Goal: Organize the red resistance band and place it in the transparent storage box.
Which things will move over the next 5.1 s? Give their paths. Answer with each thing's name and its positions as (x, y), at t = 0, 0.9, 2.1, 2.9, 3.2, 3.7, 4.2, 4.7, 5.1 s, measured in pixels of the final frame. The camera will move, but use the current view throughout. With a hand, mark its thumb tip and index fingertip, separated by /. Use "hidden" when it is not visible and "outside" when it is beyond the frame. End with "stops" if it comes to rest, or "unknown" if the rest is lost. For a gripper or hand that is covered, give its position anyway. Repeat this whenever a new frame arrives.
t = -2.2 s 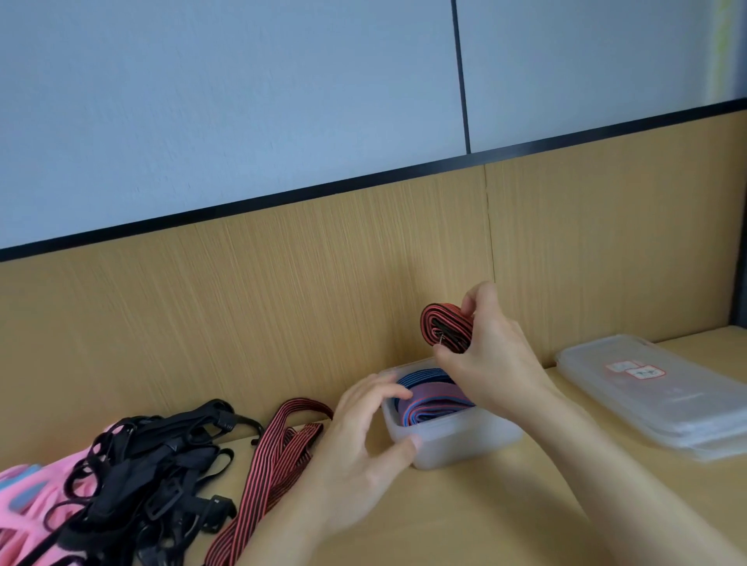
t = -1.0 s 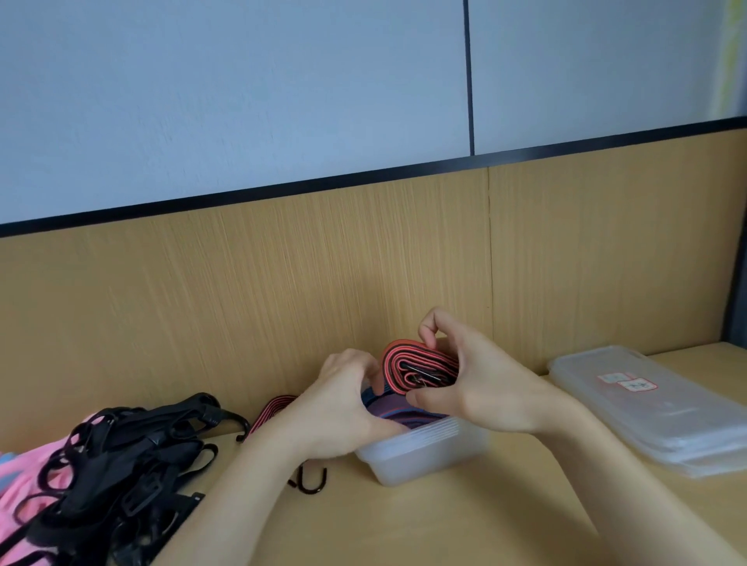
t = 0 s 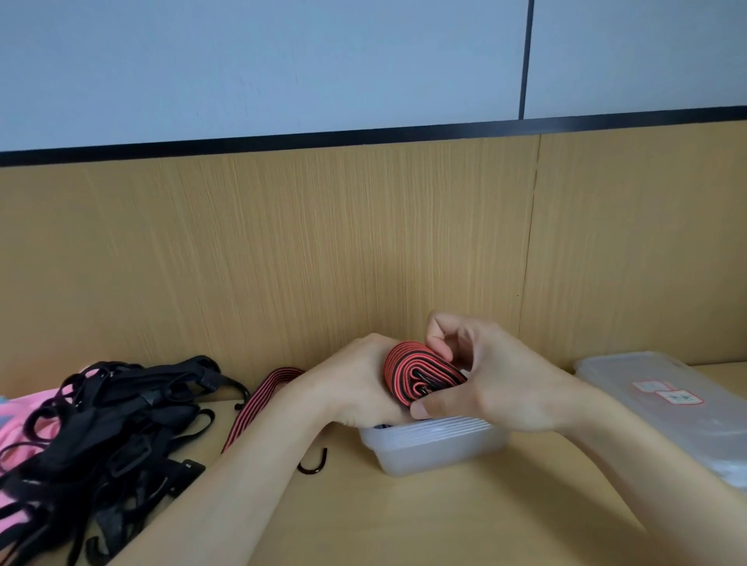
rolled red striped band: (419, 373) (406, 395) (397, 401) (413, 405) (409, 409) (411, 413) (410, 414) (409, 412) (405, 411)
left hand: (421, 418)/(415, 396) (383, 414)/(390, 389) (378, 398)/(393, 404) (388, 386)/(382, 413) (400, 402)/(385, 409) (415, 398)/(394, 390) (400, 416)/(393, 392) (386, 398)/(394, 385) (396, 392)/(392, 388)
right hand: (411, 413)/(452, 360) (407, 395)/(436, 380) (372, 421)/(419, 384) (416, 392)/(410, 383) (417, 396)/(410, 396) (434, 405)/(413, 404) (428, 405)/(412, 410) (427, 404)/(412, 416) (417, 414)/(414, 406)

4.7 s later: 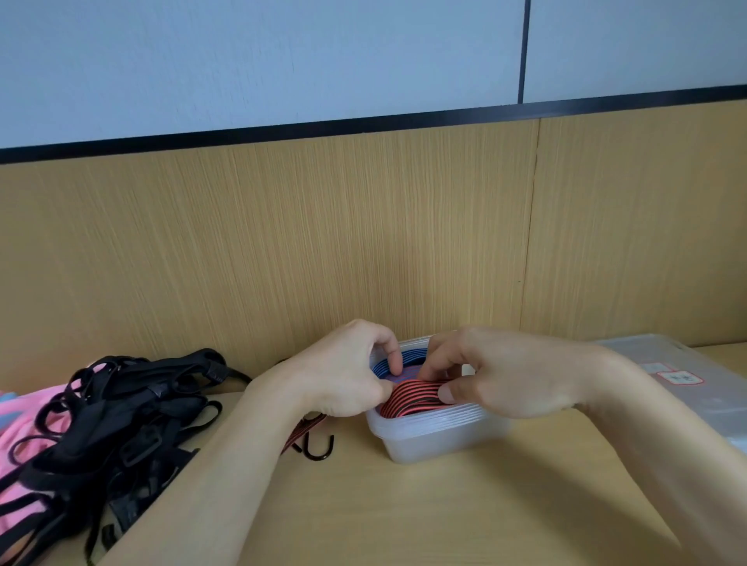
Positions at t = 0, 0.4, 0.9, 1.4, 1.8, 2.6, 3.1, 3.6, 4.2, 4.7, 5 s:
red striped band with hooks: (302, 431) (302, 431) (302, 431) (302, 431) (302, 431) (268, 421) (247, 404) (236, 398) (245, 400) (260, 385) (302, 423)
left hand: (392, 385)/(399, 372) (401, 379)/(397, 375) (414, 391)/(402, 373) (402, 375)/(392, 367) (394, 352)/(392, 362) (307, 427)/(276, 378) (257, 416)/(252, 383) (218, 402)/(250, 366) (242, 372)/(255, 347) (261, 398)/(268, 350) (228, 397)/(239, 354)
right hand: (432, 390)/(417, 402) (423, 399)/(419, 392) (422, 411)/(430, 392) (409, 397)/(445, 372) (413, 332)/(437, 341) (348, 374)/(360, 383) (308, 421)/(322, 425) (298, 425)/(323, 418) (257, 449)/(275, 373) (326, 380)/(294, 340) (379, 329)/(360, 307)

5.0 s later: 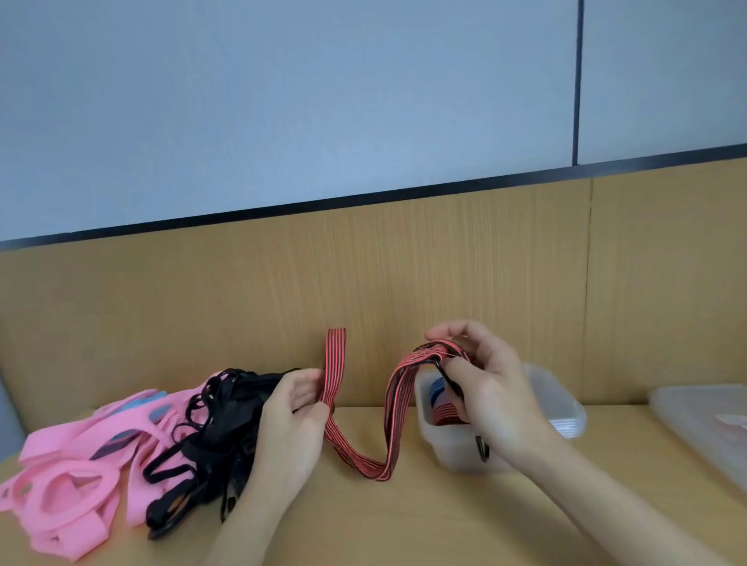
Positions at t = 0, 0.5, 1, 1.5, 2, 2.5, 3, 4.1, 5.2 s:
red striped band with hooks: (379, 432) (456, 399) (412, 407) (434, 423) (446, 424) (444, 414) (444, 417) (428, 411) (428, 412)
left hand: (318, 408)/(328, 373) (484, 352)/(495, 329) (433, 320)/(443, 328) (432, 322)/(451, 331) (419, 331)/(420, 313) (420, 325)/(427, 310) (435, 346)/(446, 319) (414, 349)/(441, 328) (437, 350)/(460, 338)
right hand: (443, 359)/(427, 340) (469, 340)/(469, 327) (502, 332)/(456, 308) (497, 304)/(488, 332) (481, 322)/(468, 333) (443, 346)/(431, 363) (436, 354)/(428, 369) (457, 330)/(453, 338) (468, 340)/(439, 315)

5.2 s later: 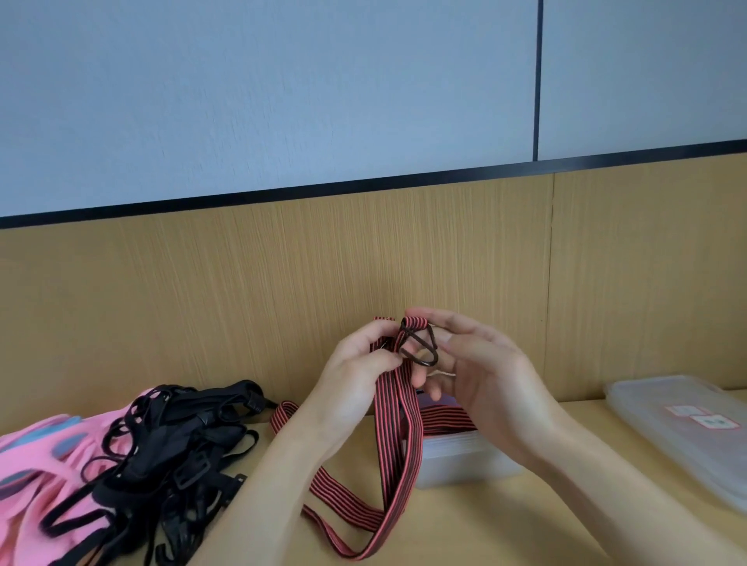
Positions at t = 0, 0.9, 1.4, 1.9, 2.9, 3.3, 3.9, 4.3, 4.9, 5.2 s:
red striped band with hooks: (398, 443) (374, 309) (390, 260) (394, 257) (302, 380) (344, 373) (383, 393) (399, 387) (417, 378) (426, 380)
left hand: (402, 356)/(426, 342) (307, 108)/(372, 37) outside outside (404, 51)/(438, 69) (386, 166)/(412, 182) (379, 233)/(397, 244) (403, 276)/(415, 298) (401, 324)/(406, 342) (409, 336)/(412, 345)
right hand: (437, 345)/(404, 318) (418, 61)/(421, 104) outside outside outside (417, 102)/(412, 96) (400, 276)/(432, 262) (399, 335)/(417, 340) (432, 333)/(434, 379) (447, 323)/(456, 373)

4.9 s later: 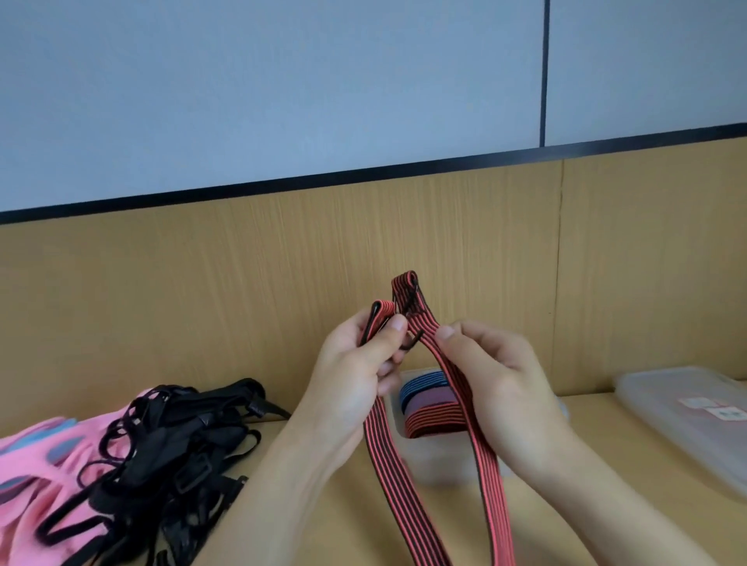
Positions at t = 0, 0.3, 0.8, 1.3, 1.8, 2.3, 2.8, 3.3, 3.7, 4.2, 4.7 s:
red striped band with hooks: (426, 373) (436, 375) (411, 419) (424, 417) (415, 428) (416, 416) (414, 403) (379, 379) (416, 354) (417, 355) (416, 348)
left hand: (408, 318)/(415, 336) (417, 330)/(420, 340) (412, 335)/(415, 346) (401, 315)/(459, 334) (400, 313)/(439, 348) (452, 331)/(462, 355) (442, 337)/(460, 369) (374, 298)/(394, 333) (413, 324)/(448, 345) (454, 332)/(468, 349) (441, 323)/(469, 347)
right hand: (440, 326)/(444, 375) (457, 316)/(467, 368) (408, 356)/(433, 387) (441, 331)/(447, 327) (409, 350)/(429, 353) (450, 328)/(464, 315) (476, 324)/(459, 314) (429, 342)/(425, 320) (437, 337)/(440, 316) (435, 350)/(425, 319) (431, 352)/(427, 345)

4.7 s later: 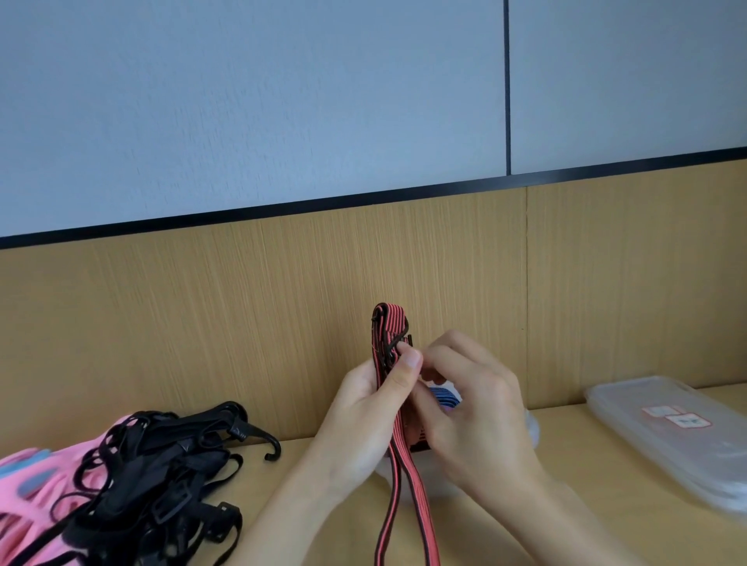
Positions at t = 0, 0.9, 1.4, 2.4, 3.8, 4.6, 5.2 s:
red striped band with hooks: (392, 368) (424, 362) (426, 354) (398, 370) (423, 353) (413, 371) (383, 432)
left hand: (414, 344)/(442, 365) (419, 366)/(444, 398) (420, 355)/(422, 403) (442, 357)/(437, 402) (422, 352)/(441, 394) (435, 378)/(433, 404) (427, 345)/(427, 380)
right hand: (407, 371)/(403, 364) (440, 335)/(436, 328) (443, 331)/(433, 334) (430, 387)/(408, 351) (436, 345)/(423, 322) (428, 351)/(442, 301) (431, 388)/(396, 334)

